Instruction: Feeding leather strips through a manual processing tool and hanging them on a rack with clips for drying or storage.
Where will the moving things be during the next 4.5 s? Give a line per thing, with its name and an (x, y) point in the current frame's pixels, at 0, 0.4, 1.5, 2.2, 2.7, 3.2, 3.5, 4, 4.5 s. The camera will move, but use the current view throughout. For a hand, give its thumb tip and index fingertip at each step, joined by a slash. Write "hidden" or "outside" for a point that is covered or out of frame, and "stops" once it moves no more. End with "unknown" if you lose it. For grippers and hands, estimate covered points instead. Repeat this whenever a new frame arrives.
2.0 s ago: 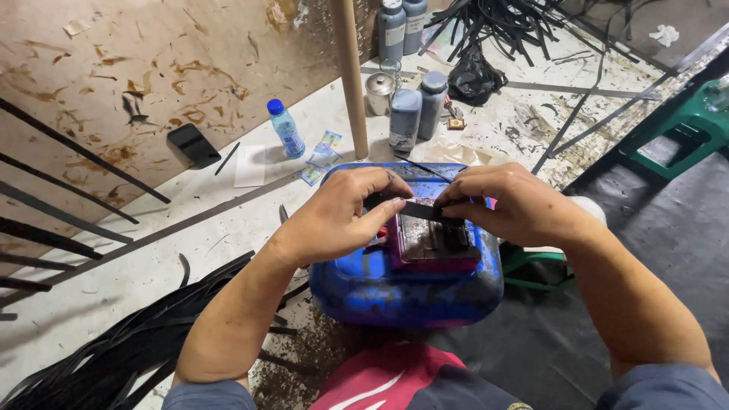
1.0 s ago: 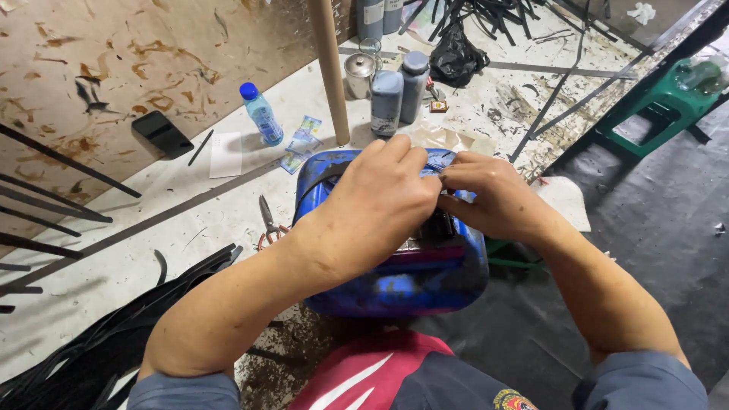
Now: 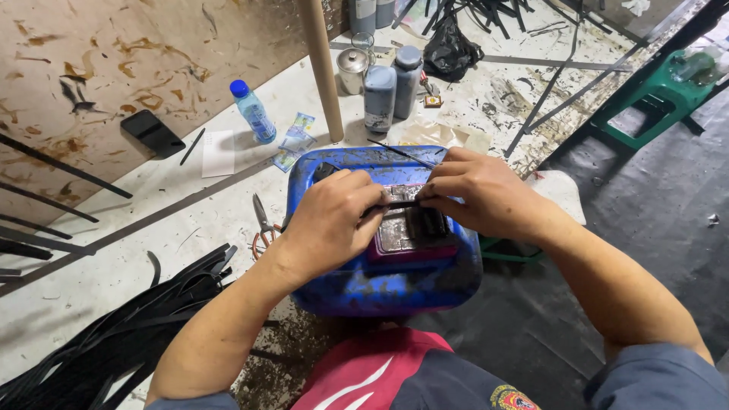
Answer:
black leather strip: (401, 204) (411, 204) (434, 202) (436, 200) (442, 200) (441, 199) (443, 201) (446, 199) (435, 199)
left hand: (382, 210)/(382, 208) (393, 206)/(392, 209) (411, 204)/(408, 209) (413, 206)/(412, 210) (410, 206)/(410, 208) (411, 204)/(413, 207) stops
right hand: (423, 201)/(431, 200) (436, 203)/(441, 203) (467, 200)/(475, 200) (454, 198)/(460, 201) (474, 202)/(481, 200) (468, 206)/(471, 204) (470, 202)/(474, 201) (473, 204)/(476, 203) (454, 202)/(456, 201)

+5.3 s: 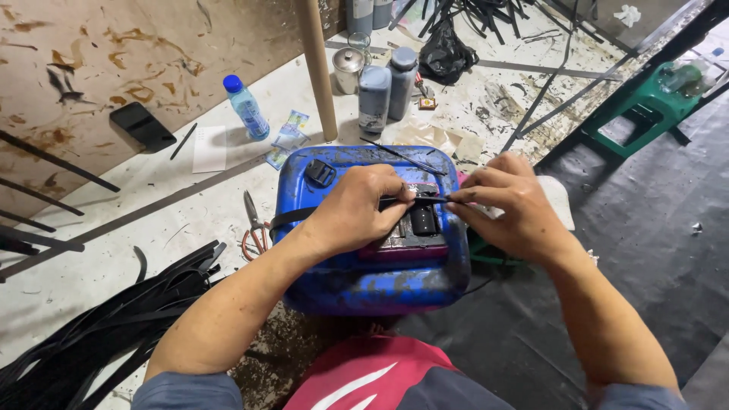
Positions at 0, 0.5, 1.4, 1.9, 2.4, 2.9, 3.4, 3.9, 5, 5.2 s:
right hand: (448, 205)/(452, 204) (432, 201)/(436, 203) (439, 203)/(443, 205) (463, 205)/(471, 207) (468, 207)/(475, 205) (450, 202)/(453, 202) (431, 199)/(436, 203) (443, 200)/(446, 202) (439, 199)/(441, 202) (461, 201)/(467, 203)

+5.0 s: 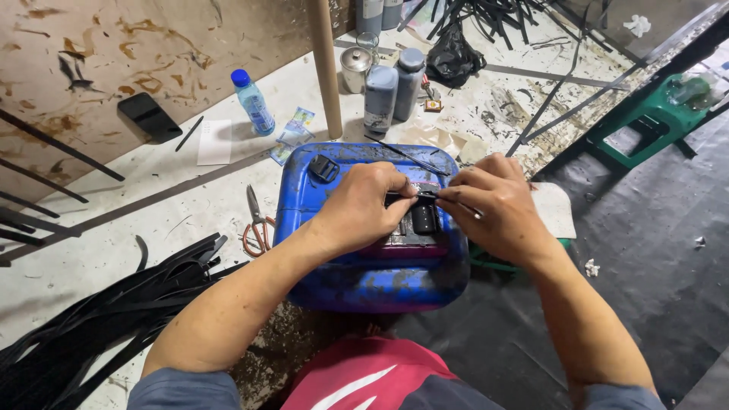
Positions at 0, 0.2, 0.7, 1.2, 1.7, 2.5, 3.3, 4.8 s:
black leather strip: (427, 196) (438, 199) (436, 201) (459, 201) (472, 200) (472, 188) (465, 190) (466, 309)
left hand: (407, 197)/(411, 198) (406, 198)/(410, 199) (410, 199)/(414, 206) (435, 185)/(444, 193) (442, 193)/(449, 190) (454, 192)/(456, 184) (448, 193)/(452, 185) (481, 329)/(476, 350)
right hand: (439, 199)/(441, 202) (461, 202)/(467, 204) (449, 201)/(455, 204) (479, 204)/(486, 205) (492, 201)/(509, 207) (489, 190)/(514, 200) (474, 199)/(503, 205) (489, 328)/(500, 328)

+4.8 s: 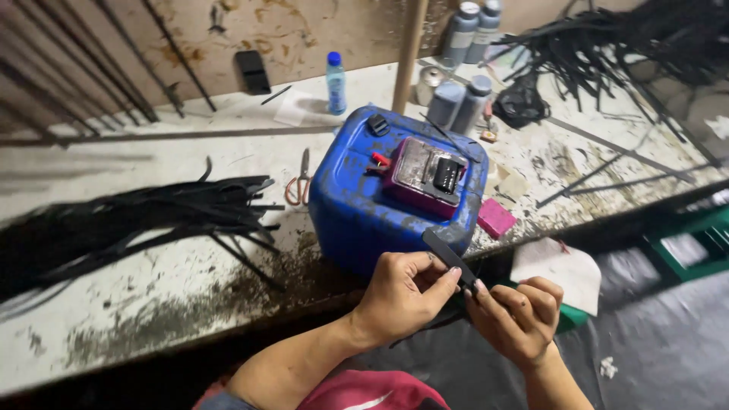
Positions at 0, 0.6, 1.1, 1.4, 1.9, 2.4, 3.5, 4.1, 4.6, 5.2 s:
black leather strip: (452, 260) (372, 348) outside outside outside outside outside outside outside outside
left hand: (459, 272)/(449, 290) (385, 385)/(388, 393) outside outside outside outside outside outside outside outside
right hand: (467, 289)/(476, 287) (418, 327)/(409, 350) (345, 408)/outside outside outside outside outside outside outside outside

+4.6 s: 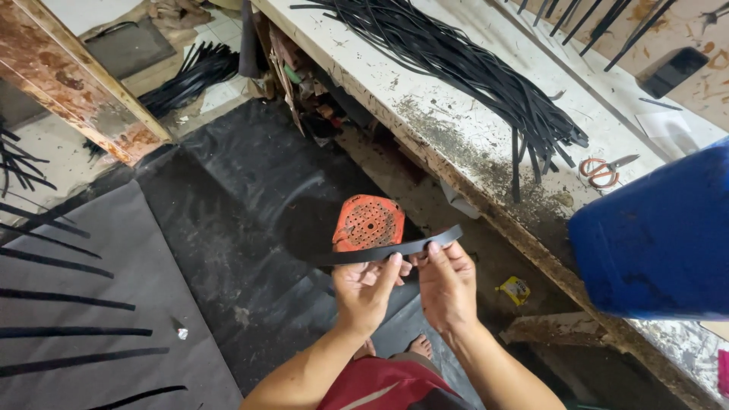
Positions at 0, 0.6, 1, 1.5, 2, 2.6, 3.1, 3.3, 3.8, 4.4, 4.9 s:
black leather strip: (390, 252) (391, 248) (388, 243) (391, 237) (388, 229) (356, 196) (341, 132) (339, 112) (324, 53) (289, 18) outside
left hand: (400, 258)/(403, 257) (386, 258)/(394, 260) (377, 252)/(383, 281) (361, 252)/(371, 262) (350, 246)/(356, 262) (343, 203)/(345, 209) (323, 134)/(326, 141) (322, 110)/(323, 118) (304, 56)/(307, 61) (271, 12)/(270, 22) outside
right hand: (431, 247)/(427, 250) (428, 246)/(425, 247) (419, 243)/(415, 247) (434, 231)/(432, 237) (494, 216)/(500, 225) (424, 189)/(441, 199) (401, 134)/(417, 139) (400, 112)/(415, 119) (392, 42)/(404, 49) (363, 33)/(370, 33) (314, 7)/(323, 9)

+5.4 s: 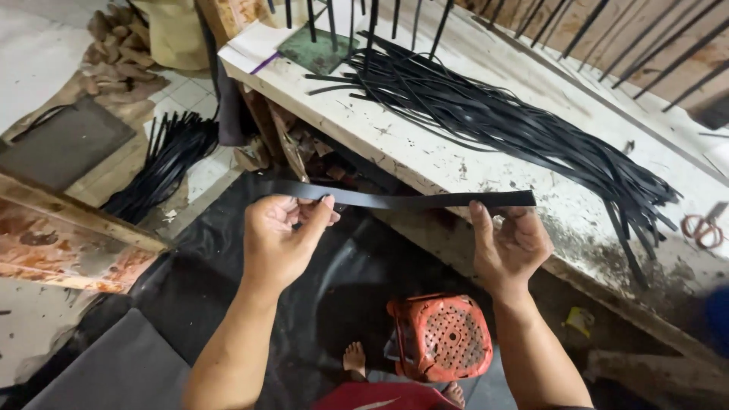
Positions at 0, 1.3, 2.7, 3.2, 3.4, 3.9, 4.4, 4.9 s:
black leather strip: (362, 200) (482, 257) (468, 266) (465, 248) (467, 232) (455, 181) (466, 84) outside
left hand: (332, 200)/(328, 212) (461, 269)/(454, 276) (431, 272)/(426, 276) (420, 255)/(416, 260) (422, 239)/(419, 244) (425, 187)/(420, 192) (420, 97)/(422, 108) outside
right hand: (481, 211)/(498, 222) (590, 251)/(597, 258) (585, 257)/(595, 262) (581, 224)/(592, 230) (585, 215)/(594, 221) (566, 169)/(572, 176) (580, 72)/(595, 79) outside

